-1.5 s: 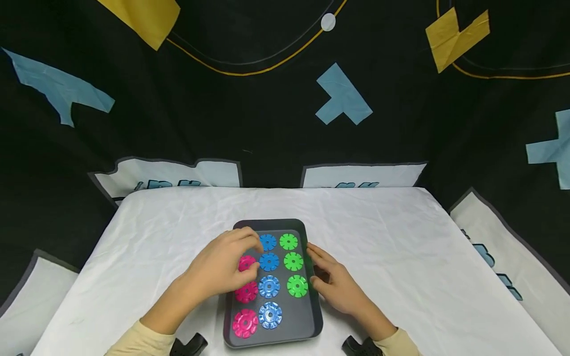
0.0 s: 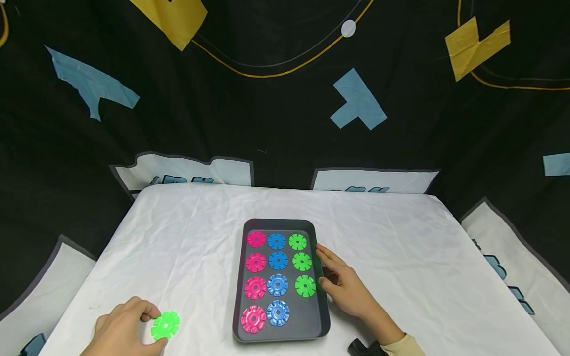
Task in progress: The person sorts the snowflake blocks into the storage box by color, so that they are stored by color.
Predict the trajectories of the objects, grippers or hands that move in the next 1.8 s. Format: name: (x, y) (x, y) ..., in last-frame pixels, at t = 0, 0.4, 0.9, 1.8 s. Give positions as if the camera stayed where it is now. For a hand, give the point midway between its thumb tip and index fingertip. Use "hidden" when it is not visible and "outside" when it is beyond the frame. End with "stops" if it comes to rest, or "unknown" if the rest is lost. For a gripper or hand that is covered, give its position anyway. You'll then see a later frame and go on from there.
green snowflake block: (166, 325) (173, 323) (184, 322) (254, 289)
left hand: (158, 329) (165, 325) (176, 325) (242, 291)

